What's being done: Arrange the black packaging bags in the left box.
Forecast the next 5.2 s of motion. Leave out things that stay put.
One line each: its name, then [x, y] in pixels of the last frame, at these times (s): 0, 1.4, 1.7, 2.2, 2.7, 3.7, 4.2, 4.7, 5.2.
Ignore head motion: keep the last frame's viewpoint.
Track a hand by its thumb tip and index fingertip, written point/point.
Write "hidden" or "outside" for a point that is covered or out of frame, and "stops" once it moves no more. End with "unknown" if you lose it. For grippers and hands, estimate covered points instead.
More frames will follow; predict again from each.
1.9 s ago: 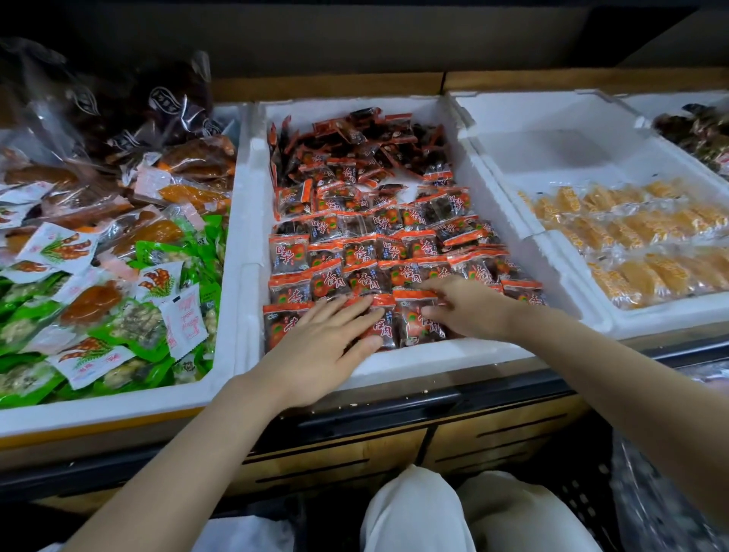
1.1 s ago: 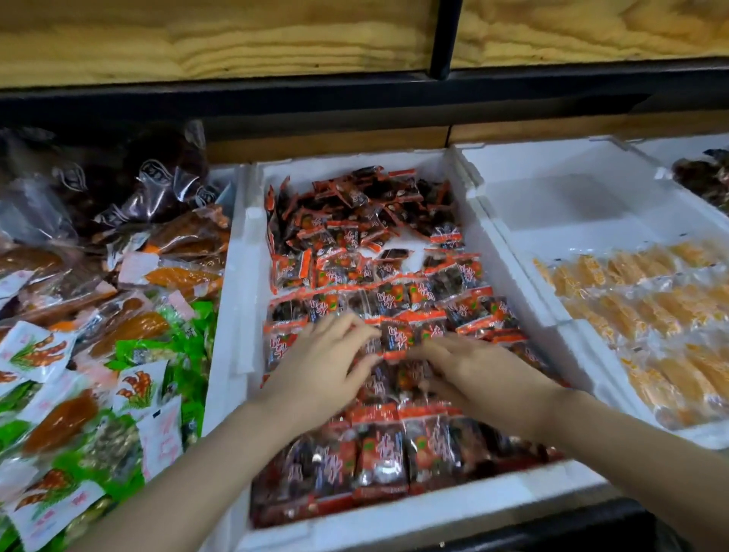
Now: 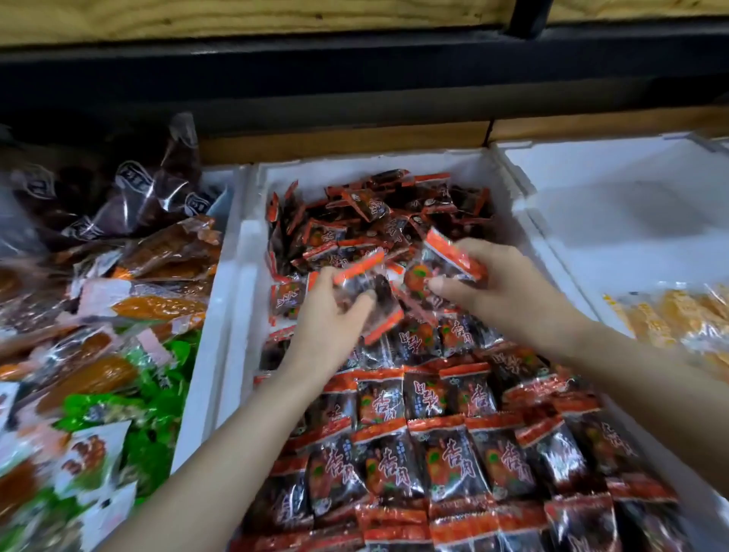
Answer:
black snack packet with orange edges: [370, 296] outside outside hidden outside outside stops
black snack packet with orange edges: [439, 271] outside outside stops
black snack packet with orange edges: hidden hidden hidden hidden hidden [387, 322] [382, 301] [378, 275] [468, 345]
black snack packet with orange edges: hidden hidden hidden hidden hidden [426, 316] [411, 299] [410, 263] [556, 358]
left hand: [371, 293]/[366, 281] [441, 544]/[391, 437] outside outside outside/[603, 535] [508, 476]/[513, 416] [388, 297]/[383, 269] [388, 291]/[374, 263] [475, 333]/[455, 288]
right hand: [427, 283]/[435, 285] [529, 514]/[528, 533] [564, 508]/[504, 524] outside [693, 479]/[680, 480] [550, 412]/[527, 385] [410, 290]/[424, 262] [407, 268]/[414, 252] [536, 349]/[552, 313]

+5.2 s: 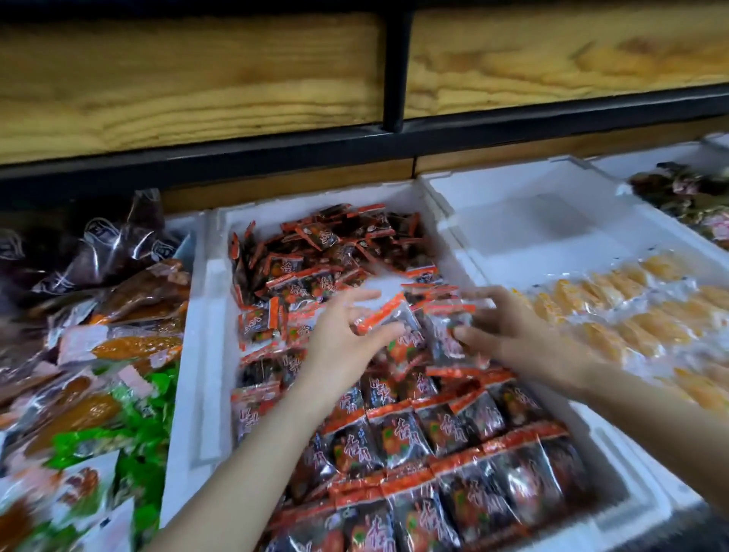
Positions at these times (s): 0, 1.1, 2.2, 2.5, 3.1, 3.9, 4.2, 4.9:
black snack packet with orange edges: [395, 336] [454, 441] [523, 404] [512, 403] [523, 402] stops
black snack packet with orange edges: [453, 336] [540, 483] [584, 477] stops
black snack packet with orange edges: hidden hidden hidden hidden [429, 275] [419, 282] [392, 283] [380, 279]
black snack packet with orange edges: hidden hidden hidden hidden hidden hidden [420, 256] [429, 235]
left hand: [404, 328]/[387, 296] [458, 415]/[442, 394] [512, 432]/[493, 385] [504, 440]/[490, 389] [482, 408]/[484, 377] [419, 304]/[408, 276] [395, 287]/[387, 269] [379, 268]/[376, 262]
right hand: [445, 333]/[459, 306] [572, 526]/[569, 482] [535, 390]/[513, 362] [554, 422]/[517, 391] [516, 373]/[492, 360] [448, 284]/[423, 274] [428, 258]/[415, 226] [415, 248]/[429, 228]

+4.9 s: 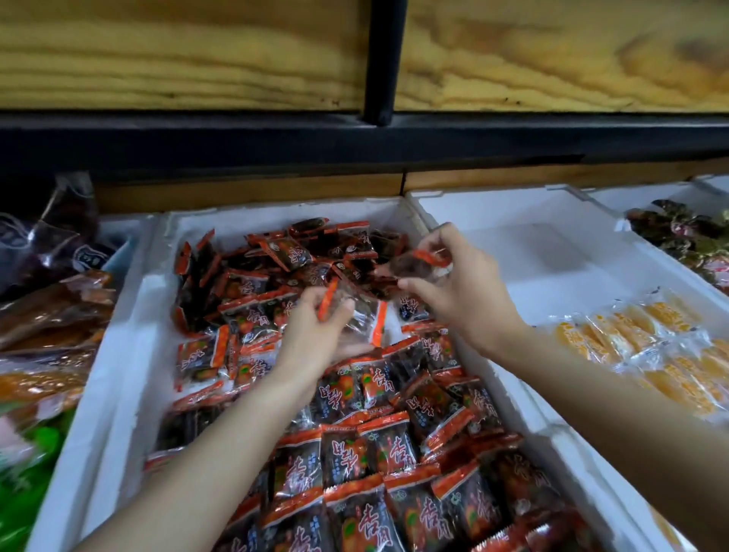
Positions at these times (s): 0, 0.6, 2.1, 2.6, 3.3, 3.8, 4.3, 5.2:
black snack packet with orange edges: [353, 315] [323, 356] [392, 482] [416, 504] [421, 508] stops
black snack packet with orange edges: [417, 266] [400, 369] hidden hidden hidden [478, 489] stops
black snack packet with orange edges: [203, 356] [203, 356] [203, 356] [203, 356] [203, 356] [203, 356] [221, 349] [235, 344]
black snack packet with orange edges: hidden hidden hidden hidden hidden hidden [262, 319] [343, 380]
left hand: [353, 300]/[350, 291] [391, 383]/[357, 330] [419, 504]/[407, 493] outside/[405, 493] outside/[376, 486] [322, 425]/[322, 378] [226, 352]/[215, 322] [235, 327]/[235, 352]
right hand: [398, 279]/[417, 256] [425, 412]/[431, 335] [436, 441]/[414, 453] [415, 489]/[406, 454] [412, 467]/[395, 438] [368, 399]/[356, 361] [259, 332]/[272, 314] [328, 389]/[343, 365]

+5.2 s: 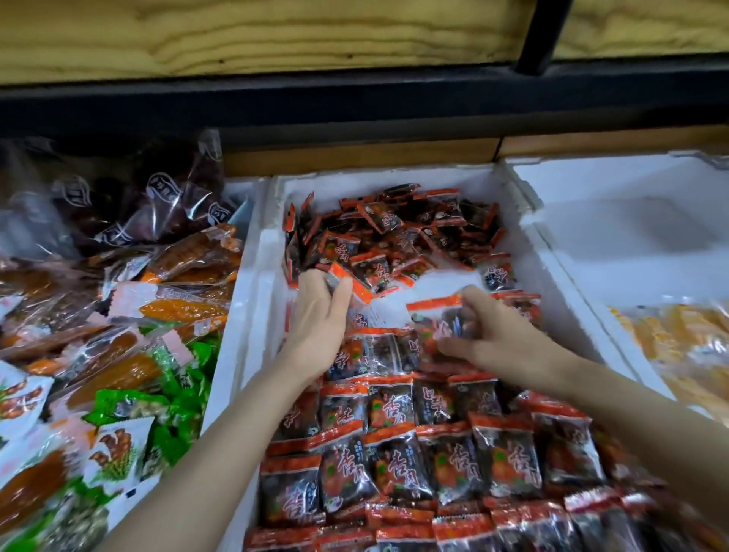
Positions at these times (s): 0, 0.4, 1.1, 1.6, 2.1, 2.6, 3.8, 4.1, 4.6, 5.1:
black snack packet with orange edges: [347, 290] [392, 402] [384, 427] [389, 458] [396, 465] stops
black snack packet with orange edges: [442, 332] [450, 442] [450, 456] [451, 460] stops
black snack packet with orange edges: hidden [309, 313] [309, 313] [309, 313] [309, 313] [320, 308] [228, 377] [224, 412] [261, 484] [291, 525]
black snack packet with orange edges: hidden [354, 322] [354, 322] [354, 322] [356, 318] [358, 315] [336, 472] [343, 463] [348, 470] [348, 470]
left hand: [346, 277]/[344, 298] [392, 375]/[379, 369] [378, 401]/[403, 394] [407, 469]/[411, 395] [371, 345]/[376, 310] [326, 312]/[326, 272] [255, 364]/[225, 353] [240, 394]/[220, 381] [253, 486]/[240, 429] [273, 500]/[267, 476]
right hand: [430, 337]/[445, 317] [438, 425]/[450, 415] [438, 482]/[418, 387] [442, 486]/[417, 393] [470, 378]/[450, 325] [363, 312]/[361, 284] [327, 436]/[319, 425] [352, 411]/[315, 409] [256, 455]/[238, 420] outside/[282, 504]

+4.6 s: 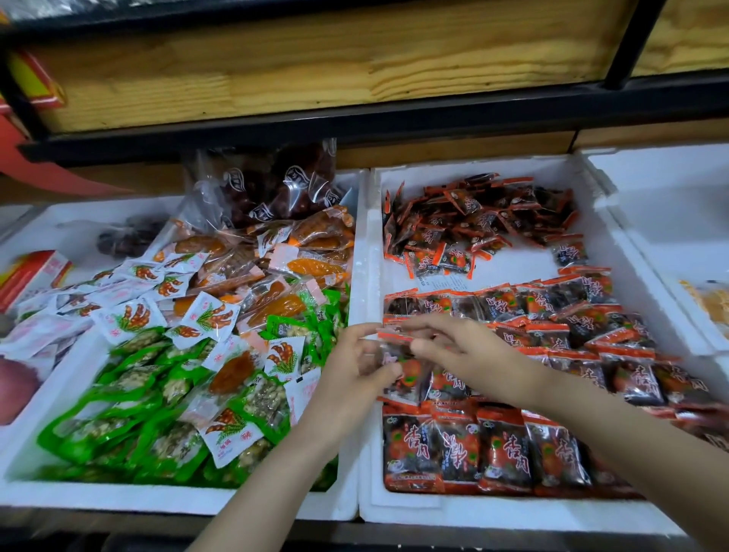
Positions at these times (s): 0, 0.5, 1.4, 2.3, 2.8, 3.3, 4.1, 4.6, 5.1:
black snack packet with orange edges: [401, 366] [426, 386] [406, 366] [401, 380] stops
black snack packet with orange edges: hidden hidden [422, 264] [422, 264] [422, 264] [427, 260] [428, 238] [425, 240] [395, 228]
black snack packet with orange edges: hidden hidden [455, 262] [455, 262] [455, 262] [454, 259] [476, 241] [444, 252] [414, 235]
left hand: [399, 364]/[391, 327] [420, 364]/[417, 349] [420, 478]/[417, 452] [415, 476]/[413, 457] [439, 337]/[439, 328] [433, 264]/[424, 243] [435, 227]/[423, 219] [452, 252]/[439, 235] [425, 233]/[404, 221]
right hand: [406, 340]/[389, 322] [426, 404]/[425, 368] [405, 366]/[401, 334] [403, 383]/[382, 339] [490, 285]/[480, 268] [456, 273]/[450, 245] [474, 242]/[479, 248] [461, 253]/[463, 234] [420, 278]/[433, 257]

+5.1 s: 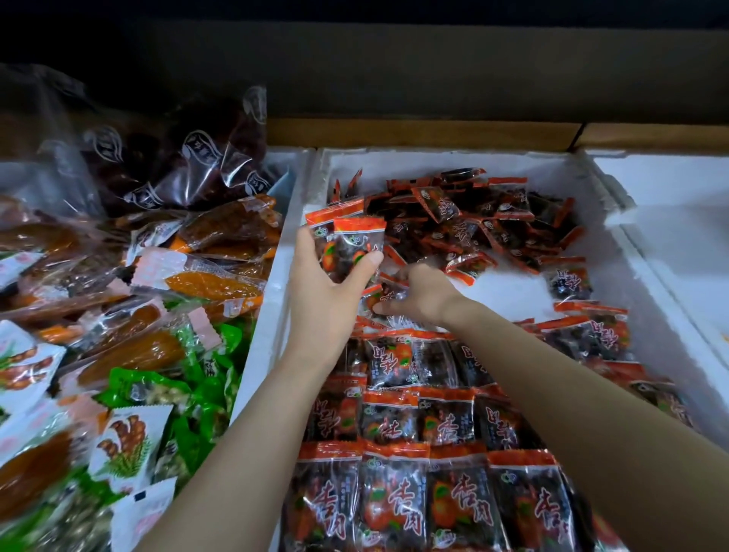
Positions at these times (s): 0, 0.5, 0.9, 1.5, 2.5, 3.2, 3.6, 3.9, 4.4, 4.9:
black snack packet with orange edges: [333, 237] [319, 237] [212, 282] [239, 394] [430, 395] [394, 391] [394, 399] [393, 400] [387, 410] [387, 410]
black snack packet with orange edges: [359, 250] [347, 251] [252, 300] [291, 407] [516, 401] [458, 384] [453, 397] [454, 400] [450, 406] [450, 406]
black snack packet with orange edges: [385, 298] [416, 289] [347, 376] hidden hidden hidden hidden hidden [328, 408] hidden
left hand: [377, 248]/[347, 225] [363, 249]/[330, 220] [280, 292]/[242, 270] [320, 395]/[290, 353] [449, 408]/[438, 369] [401, 388]/[413, 339] [382, 419]/[409, 351] [389, 419]/[412, 362] [444, 286]/[443, 238] [455, 230]/[456, 210]
right hand: [373, 305]/[393, 274] [412, 279]/[418, 275] [350, 347]/[342, 349] [339, 333]/[329, 325] [497, 383]/[479, 371] [462, 363]/[451, 348] [439, 428]/[427, 339] [444, 391]/[430, 347] [480, 290]/[495, 244] [457, 268]/[477, 236]

